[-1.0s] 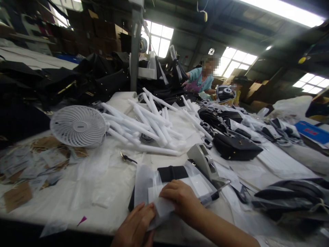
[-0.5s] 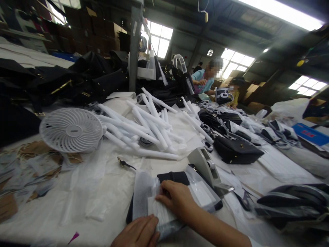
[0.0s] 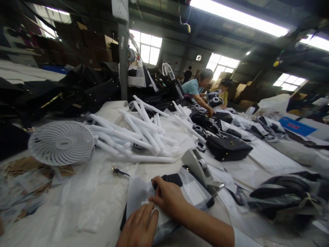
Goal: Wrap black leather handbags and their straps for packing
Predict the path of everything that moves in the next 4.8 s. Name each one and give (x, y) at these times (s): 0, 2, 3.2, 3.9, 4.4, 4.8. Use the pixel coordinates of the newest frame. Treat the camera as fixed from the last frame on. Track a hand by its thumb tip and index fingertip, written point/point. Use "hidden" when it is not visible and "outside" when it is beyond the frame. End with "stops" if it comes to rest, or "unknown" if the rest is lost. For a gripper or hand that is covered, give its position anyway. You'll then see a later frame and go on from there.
strip of clear tape: hidden (216, 195) (148, 185) hidden hidden hidden
left hand: (143, 223)/(156, 213) (139, 228)/(160, 210) (139, 224)/(156, 210) (155, 228)/(157, 208) (153, 227)/(161, 202) (148, 238)/(159, 197)
right hand: (151, 200)/(152, 186) (216, 214)/(207, 214) (147, 177)/(150, 172) (197, 217)/(190, 193) (196, 223)/(183, 188) (198, 223)/(182, 185)

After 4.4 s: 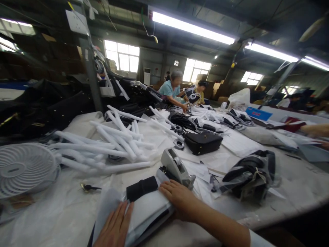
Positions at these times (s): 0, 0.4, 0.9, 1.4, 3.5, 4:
black handbag in white wrapping: (141, 208) (142, 207) (143, 207) (141, 211) (150, 209) (159, 212)
left hand: (130, 238)/(132, 208) outside/(132, 204) (109, 216)/(103, 197) (97, 215)/(97, 203) (147, 207)/(149, 193) (173, 185)/(175, 175)
right hand: (171, 220)/(157, 189) (173, 219)/(157, 186) (179, 174)/(177, 168) (176, 191)/(179, 185) (179, 196)/(179, 185) (183, 194)/(181, 185)

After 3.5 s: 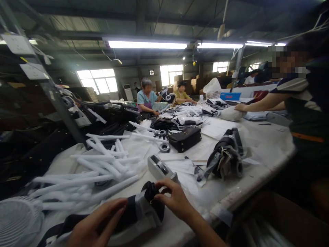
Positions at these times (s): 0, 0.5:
black handbag in white wrapping: (126, 218) (135, 218)
left hand: (121, 218)/(124, 204) (147, 189)/(150, 179)

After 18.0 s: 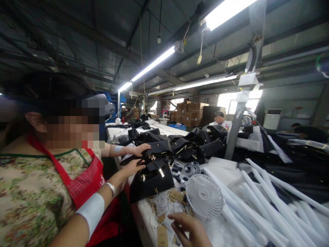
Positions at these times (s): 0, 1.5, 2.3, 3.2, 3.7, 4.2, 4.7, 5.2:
left hand: (146, 166)/(147, 163) (148, 158)/(147, 157) unknown
right hand: (172, 224)/(167, 218) (136, 178)/(140, 165) unknown

